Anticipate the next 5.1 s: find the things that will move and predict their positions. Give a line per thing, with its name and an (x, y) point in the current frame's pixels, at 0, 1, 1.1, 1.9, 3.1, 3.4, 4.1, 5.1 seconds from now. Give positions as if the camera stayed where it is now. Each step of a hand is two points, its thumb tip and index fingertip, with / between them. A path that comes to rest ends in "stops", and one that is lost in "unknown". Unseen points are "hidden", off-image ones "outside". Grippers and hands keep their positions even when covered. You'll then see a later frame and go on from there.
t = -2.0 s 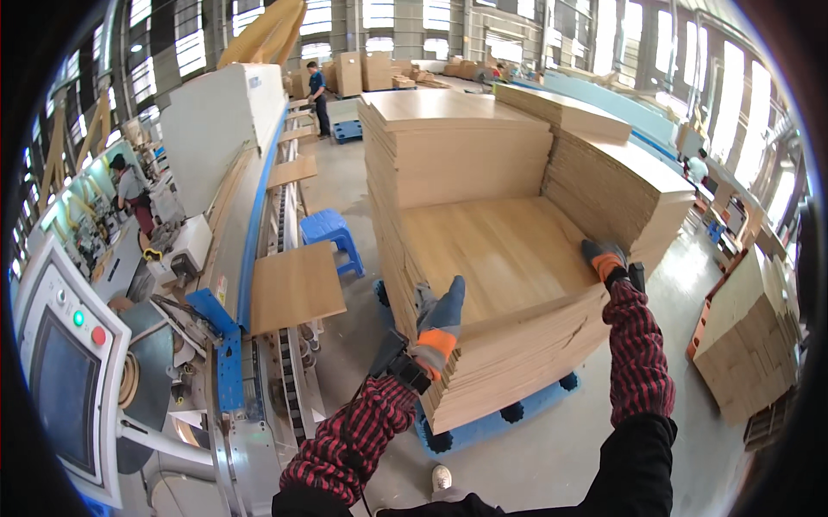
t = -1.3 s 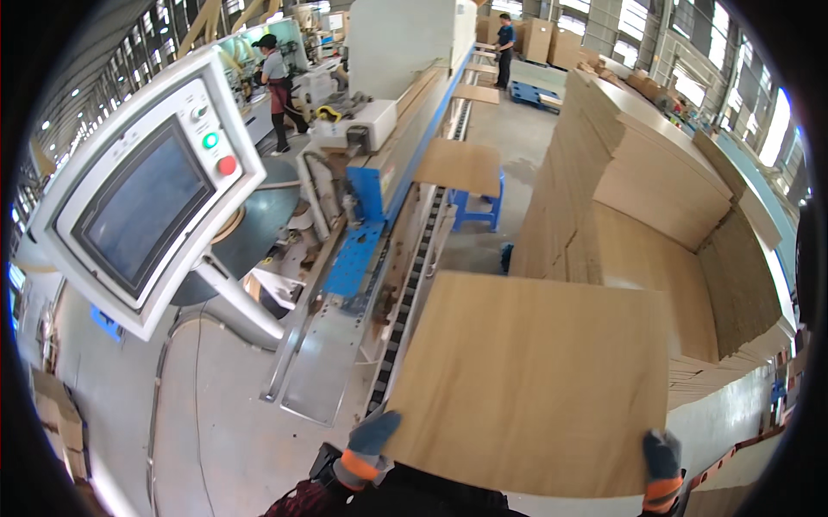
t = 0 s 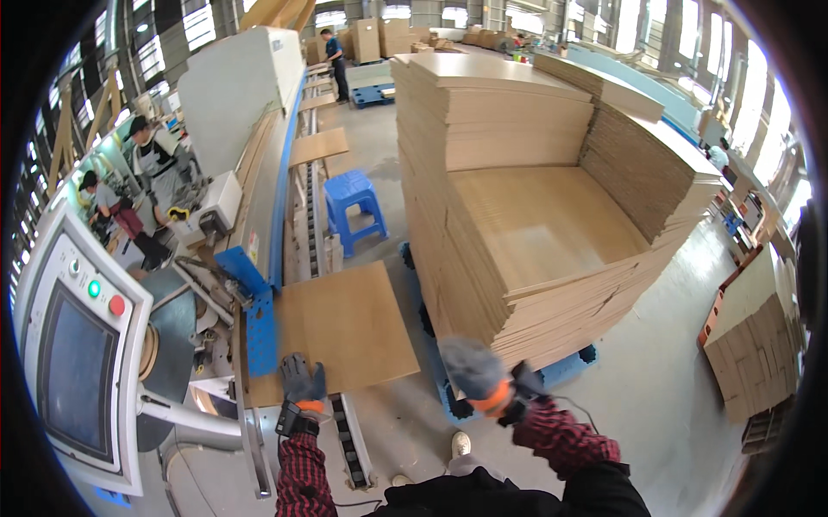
wooden panel: (330, 330) (310, 127) stops
wooden panel: (543, 222) (540, 228) (536, 229) (306, 440) (303, 117) stops
wooden panel: hidden hidden hidden (535, 223) (532, 225) (529, 226) (534, 232) (342, 418)
left hand: (319, 367)/(297, 355) (507, 258)/(479, 254) (496, 268)/(471, 261) (334, 477)/(309, 465) (374, 317)/(373, 302) (485, 265)/(475, 264) (479, 277)/(475, 274) (343, 471)/(317, 459)
right hand: (446, 360)/(444, 349) (633, 245)/(629, 238) (637, 253)/(631, 245) (445, 429)/(444, 423) (608, 231)/(625, 231) (616, 239)/(633, 246) (640, 249)/(631, 241) (440, 423)/(438, 419)

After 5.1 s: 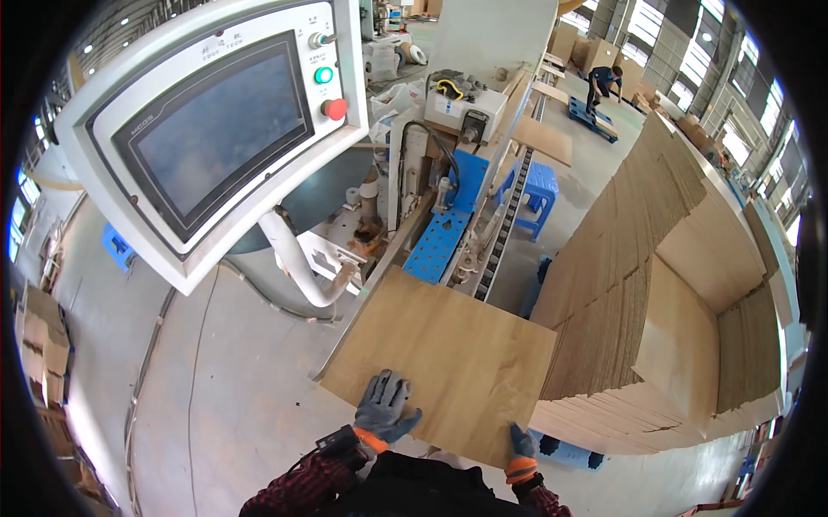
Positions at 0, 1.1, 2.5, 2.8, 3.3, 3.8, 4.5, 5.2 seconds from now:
wooden panel: (442, 362) (575, 110) stops
wooden panel: (679, 339) (662, 337) (462, 329) (473, 306) (481, 274) (568, 143) stops
wooden panel: hidden hidden (681, 339) (681, 339) (681, 339) (663, 330) (564, 388) (459, 334)
left hand: (416, 408)/(402, 382) (548, 319)/(557, 301) (430, 374)/(423, 350) (439, 335)/(434, 314) (448, 294)/(441, 274) (585, 336)/(587, 323) (434, 399)/(434, 403) (427, 371)/(417, 347)
right hand: (513, 423)/(509, 419) (699, 404)/(700, 404) (509, 393)/(503, 393) (516, 357)/(508, 368) (560, 354)/(559, 343) (708, 368)/(715, 379) (625, 444)/(623, 438) (508, 391)/(506, 399)

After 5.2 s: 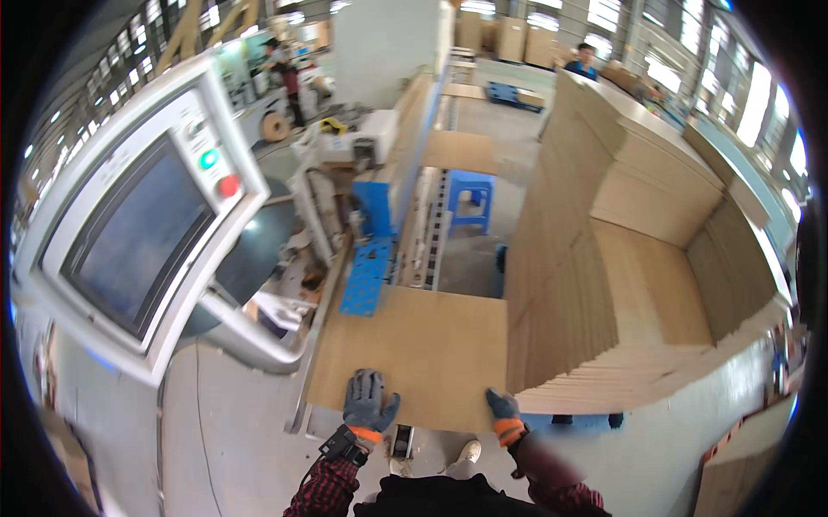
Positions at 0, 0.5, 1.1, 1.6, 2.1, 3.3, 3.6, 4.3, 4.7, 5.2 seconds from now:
wooden panel: (411, 355) (450, 305) (474, 103) stops
wooden panel: (651, 282) (651, 282) (631, 286) (617, 293) (552, 352) (427, 293) (471, 132) stops
wooden panel: hidden hidden hidden hidden (662, 295) (662, 295) (662, 295) (570, 348) (414, 392) (418, 333)
left hand: (394, 398)/(377, 378) (393, 333)/(381, 315) (452, 310)/(445, 294) (561, 309)/(562, 306) (456, 424)/(474, 411) (410, 321)/(388, 303) (428, 302)/(413, 291) (463, 391)/(479, 386) (334, 438)/(305, 428) (416, 381)/(392, 361)
right hand: (486, 392)/(489, 400) (486, 334)/(483, 337) (692, 311)/(702, 317) (680, 332)/(688, 344) (662, 376)/(657, 361) (494, 335)/(492, 333) (640, 362)/(651, 352) (641, 403)/(639, 408) (510, 427)/(517, 430) (492, 372)/(492, 381)

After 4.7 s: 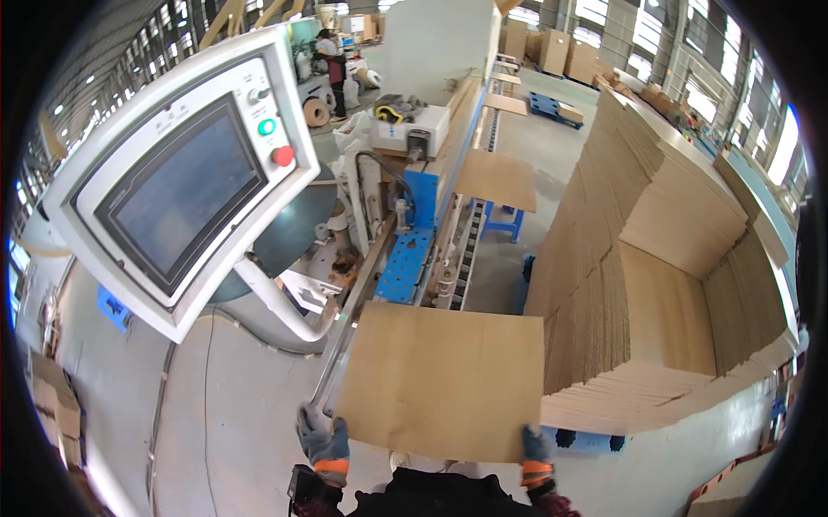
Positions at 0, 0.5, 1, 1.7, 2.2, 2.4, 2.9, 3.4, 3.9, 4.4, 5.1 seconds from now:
wooden panel: (442, 379) (448, 324) (459, 304) (487, 240) (518, 143) stops
wooden panel: (782, 292) (782, 292) (782, 292) (775, 288) (764, 289) (762, 290) (772, 293) (747, 328) (648, 334) (621, 343) (431, 384)
left hand: (350, 419)/(322, 406) (439, 371)/(418, 350) (436, 342)/(415, 319) (524, 282)/(519, 265) (700, 338)/(704, 330) (717, 335)/(719, 326) (777, 293)/(773, 287) (727, 355)/(715, 329) (606, 332)/(578, 312) (521, 376)/(525, 353) (351, 414)/(343, 405)
right hand: (522, 430)/(527, 434) (511, 374)/(509, 383) (503, 348)/(503, 357) unknown

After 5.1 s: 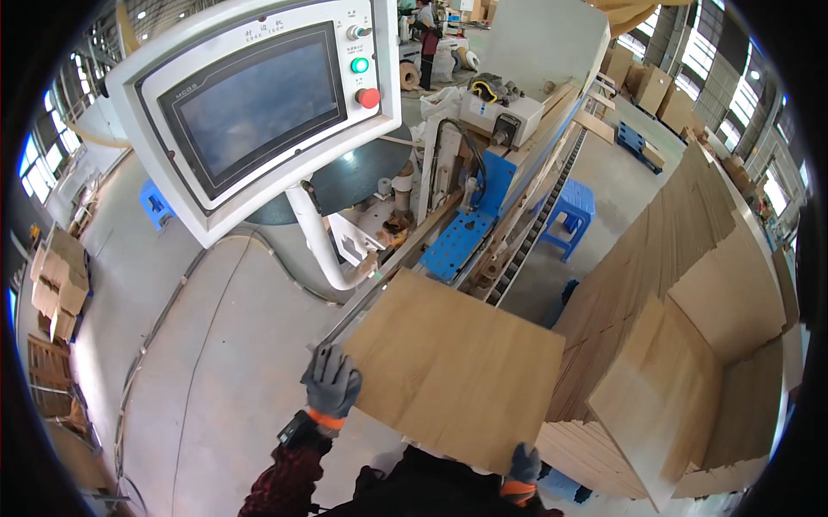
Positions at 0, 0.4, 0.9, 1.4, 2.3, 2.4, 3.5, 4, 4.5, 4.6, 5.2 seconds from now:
wooden panel: (446, 368) (449, 335) (516, 276) (586, 186) (586, 186) (586, 186) (586, 186) (586, 186) hidden hidden hidden
wooden panel: (657, 388) (657, 388) (657, 388) (597, 395) (460, 340) (468, 331) (534, 271) (635, 257) stops
stack of wooden panels: hidden hidden hidden hidden hidden hidden (752, 424) (752, 424) (719, 431) (718, 429) (709, 445)
left hand: (353, 372)/(348, 360) (383, 393)/(375, 374) (540, 389)/(546, 369) (503, 387)/(506, 382) (444, 399)/(434, 370) (452, 395)/(442, 357) (484, 308)/(482, 265) (693, 345)/(690, 334) (736, 407)/(725, 414) (739, 409)/(727, 416) (721, 450)/(709, 454)
right hand: (521, 442)/(523, 436) (503, 429)/(505, 426) (541, 356)/(538, 349) (580, 450)/(578, 437) (508, 399)/(509, 391) (514, 387)/(513, 381) (578, 404)/(588, 388) unknown

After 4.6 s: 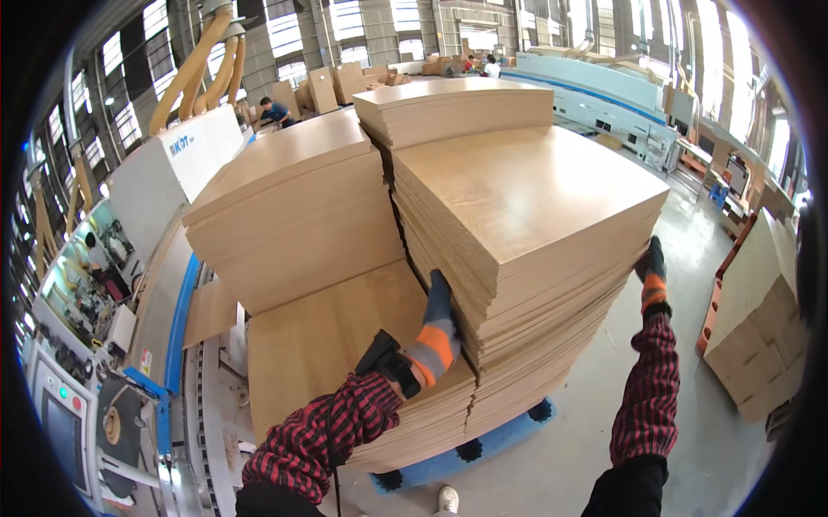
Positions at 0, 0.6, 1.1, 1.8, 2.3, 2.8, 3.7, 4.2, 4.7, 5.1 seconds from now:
wooden panel: (530, 184) (536, 190) (532, 193) (467, 242) (189, 485) (190, 501) (177, 409) (121, 329) stops
stack of wooden panels: (520, 269) (542, 279) (555, 218) stops
wooden panel: (281, 158) (281, 158) (281, 158) (281, 158) (281, 158) (281, 158) (281, 158) (285, 148) (295, 153) (299, 165)
left hand: (438, 275)/(463, 281) (490, 320)/(502, 326) (405, 269)/(414, 269) (338, 297)/(353, 279) outside/(201, 502) outside (214, 450)/(192, 425) (197, 359)/(194, 348) (183, 215)/(186, 202) (187, 198)/(198, 205)
right hand: (651, 238)/(642, 237) (655, 239)/(644, 237) (681, 252)/(674, 249) (698, 263)/(692, 254) (402, 461)/(406, 440) (293, 484)/(300, 480) (226, 433)/(234, 420) (338, 178)/(355, 162) (350, 145)/(380, 147) (338, 166)/(371, 162)

